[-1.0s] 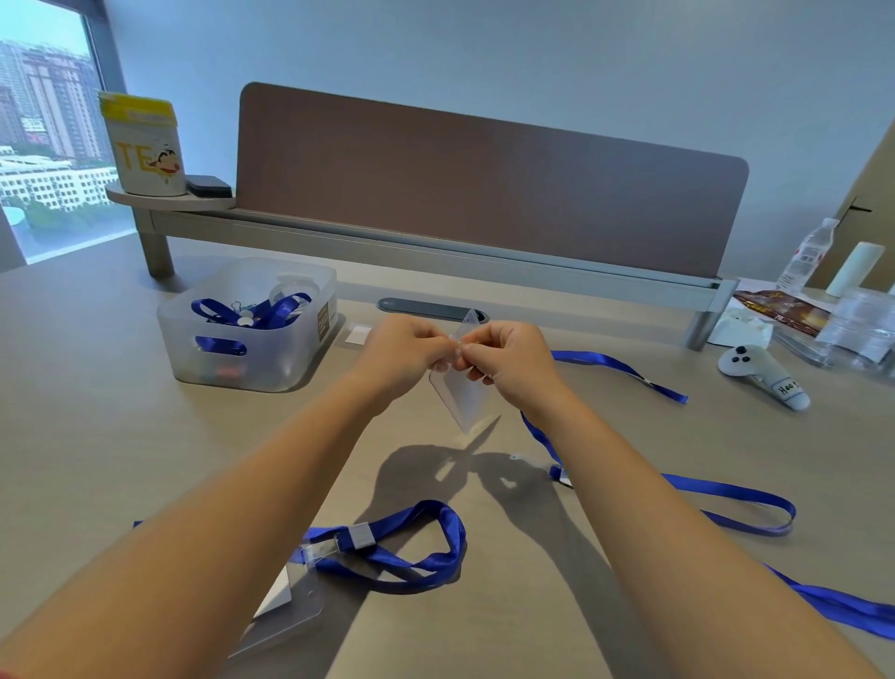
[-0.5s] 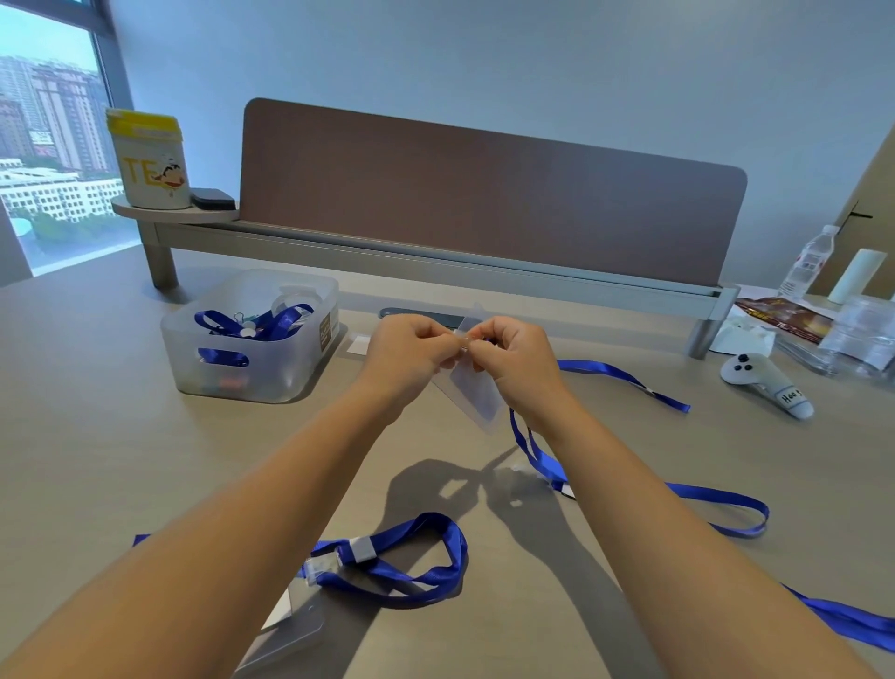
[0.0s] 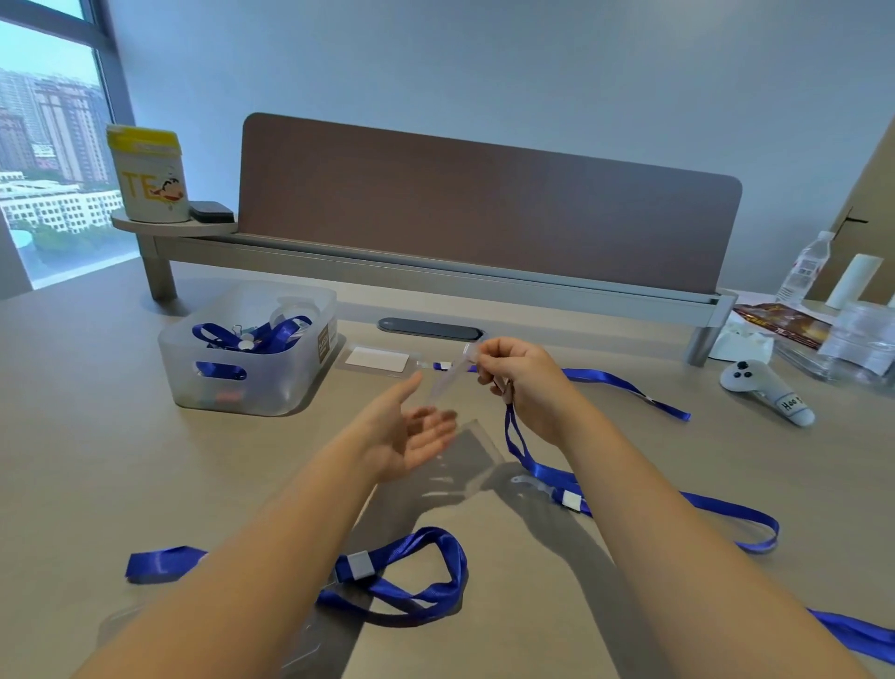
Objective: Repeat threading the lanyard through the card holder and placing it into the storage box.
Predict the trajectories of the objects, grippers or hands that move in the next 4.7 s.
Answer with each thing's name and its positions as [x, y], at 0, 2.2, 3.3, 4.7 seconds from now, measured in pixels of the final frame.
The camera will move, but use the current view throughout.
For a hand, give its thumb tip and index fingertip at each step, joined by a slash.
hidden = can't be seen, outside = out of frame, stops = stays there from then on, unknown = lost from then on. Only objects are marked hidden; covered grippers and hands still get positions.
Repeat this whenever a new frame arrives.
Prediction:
clear card holder with white card: [447, 378] [368, 387] [345, 400] hidden
blue lanyard with white clasp: [548, 476] [560, 405] [562, 432] [562, 432]
clear card holder with white card: [301, 647] [301, 647] [234, 579] [349, 425]
blue lanyard with gray clasp: [408, 577] [408, 577] [408, 577] [350, 519]
left hand: [428, 373]/[452, 411] [365, 390]/[345, 390] [280, 555]/[255, 522] [353, 420]/[349, 396]
right hand: [472, 357]/[469, 365] [585, 409]/[591, 409] [419, 456]/[422, 449] [377, 378]/[368, 384]

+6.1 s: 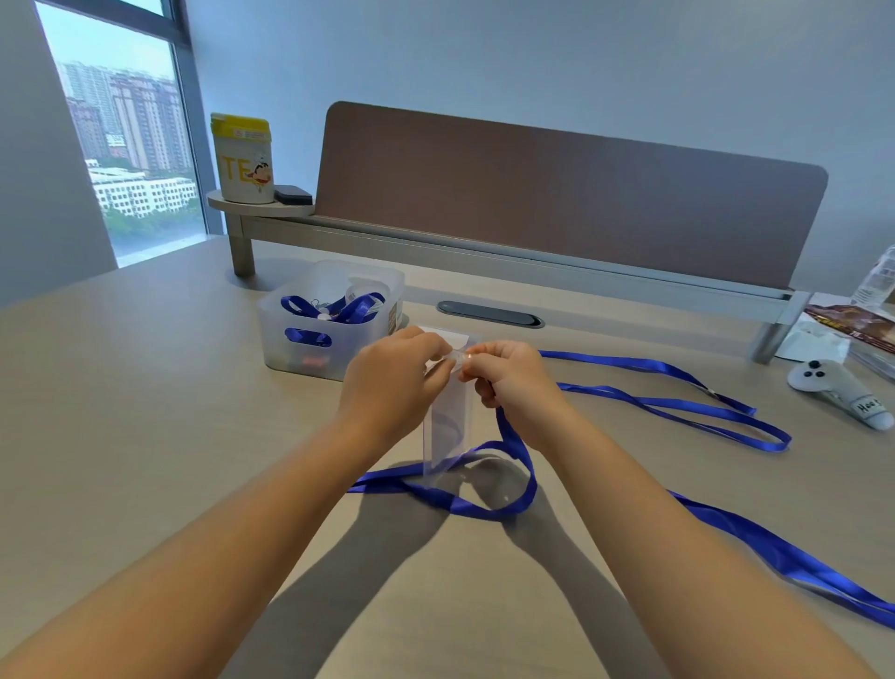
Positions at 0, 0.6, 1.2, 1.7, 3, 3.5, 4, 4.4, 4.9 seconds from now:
clear card holder with white card: [446, 420] [420, 423] [434, 411] [450, 389] [301, 353] [284, 358] [249, 354] [221, 326] [235, 308]
blue lanyard with gray clasp: [482, 483] [473, 487] [462, 482] [445, 473] [380, 497] [364, 496] [370, 471] [342, 264] [333, 303]
left hand: [453, 342]/[446, 327] [438, 385]/[430, 365] [440, 361]/[431, 358] [442, 310]/[446, 308] [280, 355]/[274, 340] [255, 355]/[251, 346] [219, 339]/[220, 331] [187, 286]/[199, 295] [202, 269]/[215, 278]
right hand: [458, 366]/[453, 367] [451, 363]/[449, 379] [449, 343]/[446, 363] [453, 329]/[447, 344] [361, 465]/[344, 449] [331, 477]/[335, 428] [352, 427]/[358, 430] [368, 240]/[361, 240] [367, 299]/[363, 295]

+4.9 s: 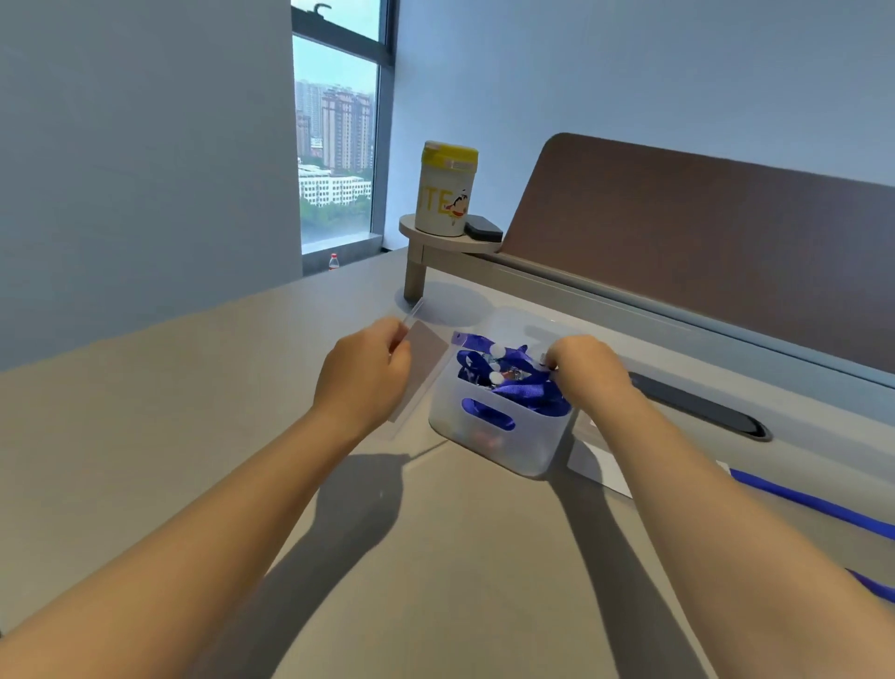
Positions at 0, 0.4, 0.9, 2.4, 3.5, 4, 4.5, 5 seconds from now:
clear card holder with white card: [417, 364] [519, 381] [807, 625] [862, 626] [820, 605] [818, 640] [827, 628] [823, 659]
blue lanyard with gray clasp: [520, 375] [550, 397] stops
left hand: [401, 328]/[408, 334] [509, 366]/[510, 351] [848, 641]/[860, 604] [857, 600]/[856, 551] [777, 669]/[869, 609] [884, 612]/[861, 587] [865, 616]/[836, 602] [854, 605]/[833, 599]
right hand: [558, 375]/[549, 365] [633, 414]/[618, 394] outside outside/[887, 640] outside/[888, 665] [880, 631]/[820, 611] [856, 643]/[802, 615] [856, 621]/[819, 626]

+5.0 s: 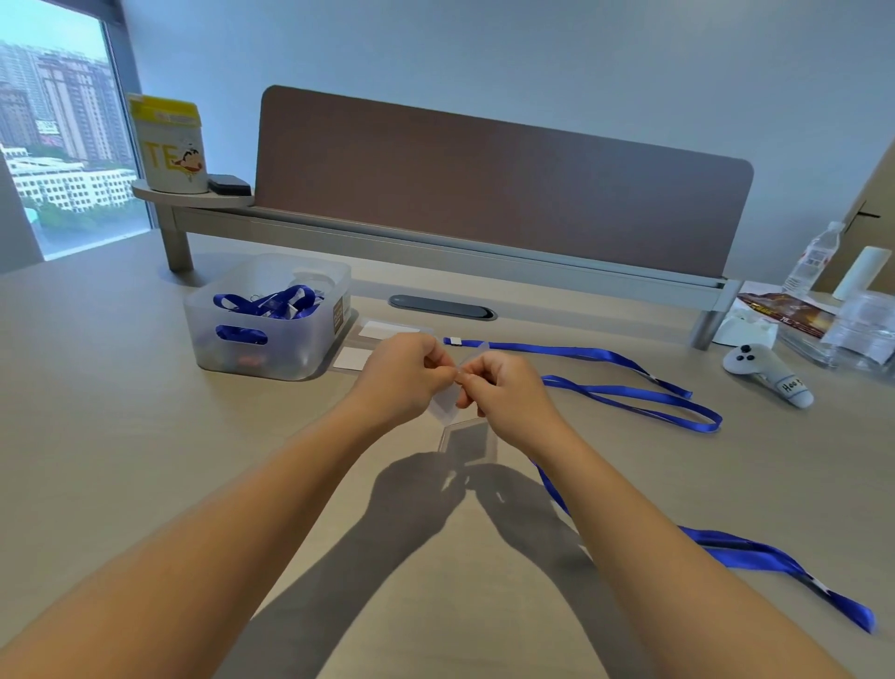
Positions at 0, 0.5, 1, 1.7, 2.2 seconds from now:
clear card holder with white card: [447, 396] [443, 372] [439, 351] [385, 332] [344, 384]
blue lanyard with black buckle: [706, 546] [543, 483] [536, 500] [646, 518] [562, 415]
left hand: [455, 358]/[453, 364] [450, 349]/[445, 358] [415, 356]/[438, 382] [383, 327]/[388, 333] [337, 387]/[328, 390]
right hand: [455, 366]/[443, 378] [445, 357]/[439, 370] [469, 350]/[458, 357] [537, 348]/[489, 346] [636, 418]/[629, 417]

